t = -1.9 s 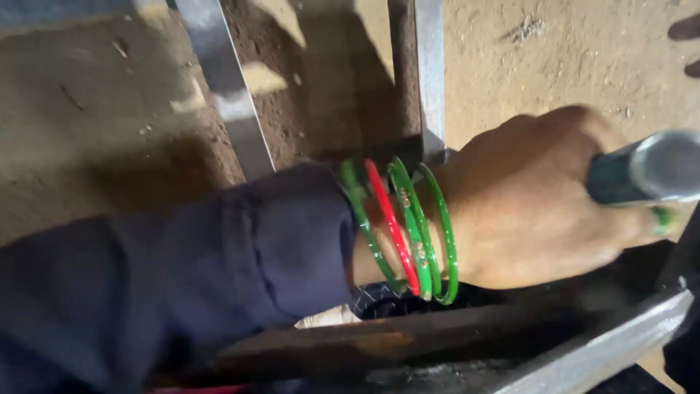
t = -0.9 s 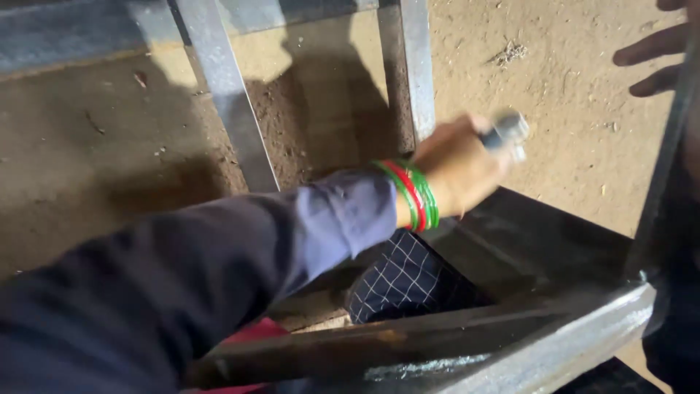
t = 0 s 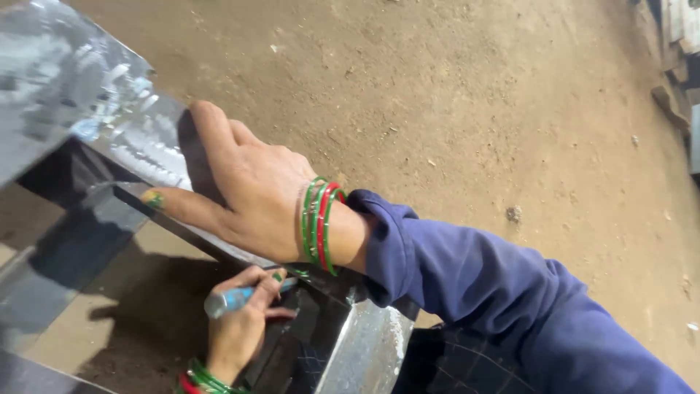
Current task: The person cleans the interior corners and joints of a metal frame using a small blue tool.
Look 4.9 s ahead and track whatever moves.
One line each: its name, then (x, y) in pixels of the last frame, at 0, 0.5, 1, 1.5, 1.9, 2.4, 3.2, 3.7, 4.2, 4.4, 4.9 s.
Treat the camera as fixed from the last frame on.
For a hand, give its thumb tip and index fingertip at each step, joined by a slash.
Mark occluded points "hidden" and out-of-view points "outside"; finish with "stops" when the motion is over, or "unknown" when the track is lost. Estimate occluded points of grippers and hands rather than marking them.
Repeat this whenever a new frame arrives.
blue metal chisel: (249, 294) (246, 315) (237, 380) (264, 383) (274, 361) (284, 380) (240, 358) (203, 365) (266, 301) (236, 278) (262, 308)
left hand: (277, 275)/(284, 282) (277, 299)/(281, 302) (266, 372)/(258, 369) outside outside outside (257, 362)/(264, 355) (228, 356)/(266, 364) (291, 294)/(298, 327) (259, 273)/(269, 281) (287, 303)/(288, 305)
right hand: (156, 205)/(196, 110) (176, 206)/(190, 143) (165, 207)/(191, 181) (213, 184)/(220, 165) (219, 185)/(219, 165) (237, 165)/(244, 153) (278, 131)/(282, 131) (357, 137)/(341, 130) (353, 122)/(335, 122) (295, 132)/(298, 131) (273, 129)/(280, 120)

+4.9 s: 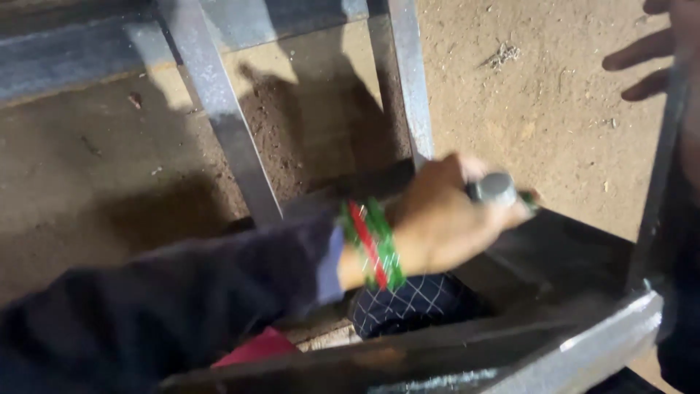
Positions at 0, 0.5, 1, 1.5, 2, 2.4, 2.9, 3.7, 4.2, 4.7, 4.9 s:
blue metal chisel: (481, 190) (504, 225) (512, 218) (502, 192) (421, 170) (377, 50) (392, 77) (406, 100) (388, 87) (397, 55) (419, 109)
left hand: (530, 208)/(508, 209) (568, 252)/(525, 260) (548, 260)/(538, 255) (516, 219)/(514, 221) (460, 174)/(457, 189) (420, 44)/(407, 72) (419, 57)/(416, 67) (437, 94)/(429, 108) (417, 69)/(399, 56) (429, 26)/(422, 45) (449, 103)/(437, 120)
right hand: (650, 7)/(629, 6) (650, 33)/(643, 20) (669, 2)/(646, 13) (677, 8)/outside (667, 5)/(643, 6) (669, 39)/(619, 32) (667, 26)/(615, 22) (646, 38)/(609, 28) (647, 27)/(607, 34) (668, 39)/(616, 37) (672, 35)/(624, 25)

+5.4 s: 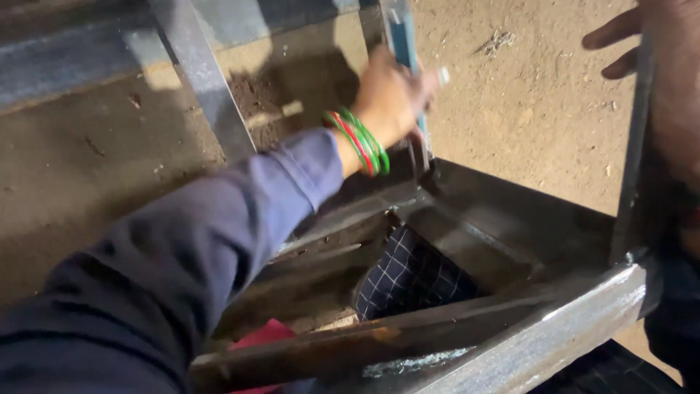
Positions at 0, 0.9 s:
blue metal chisel: (411, 79) (379, 105)
left hand: (443, 75)/(422, 82) (395, 82)/(397, 102)
right hand: (641, 0)/(598, 7) outside

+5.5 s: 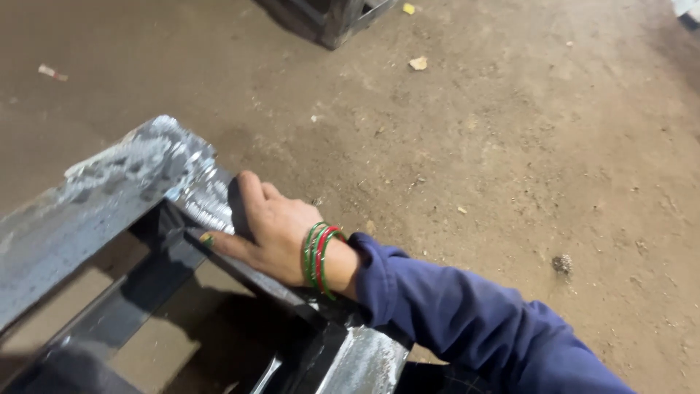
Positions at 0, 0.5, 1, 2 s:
blue metal chisel: hidden hidden (280, 364) (262, 387)
right hand: (210, 241)/(248, 191) (204, 241)/(237, 189) (217, 241)/(248, 194) (237, 225)/(255, 211)

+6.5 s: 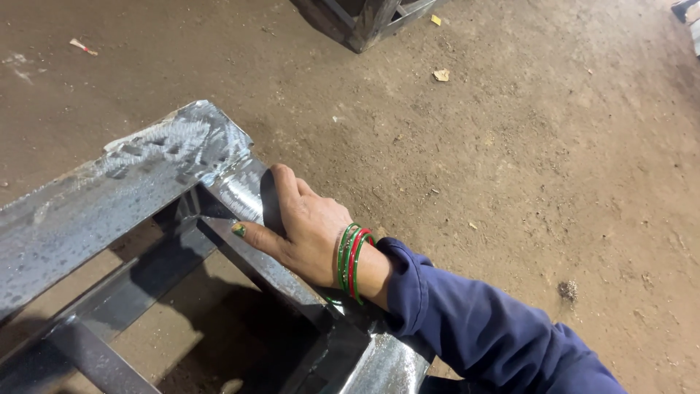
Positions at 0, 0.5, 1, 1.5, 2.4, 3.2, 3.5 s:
right hand: (241, 232)/(275, 177) (239, 231)/(274, 173) (236, 232)/(272, 168) (241, 231)/(272, 173) (233, 234)/(265, 175) (235, 232)/(268, 171) (234, 242)/(261, 177)

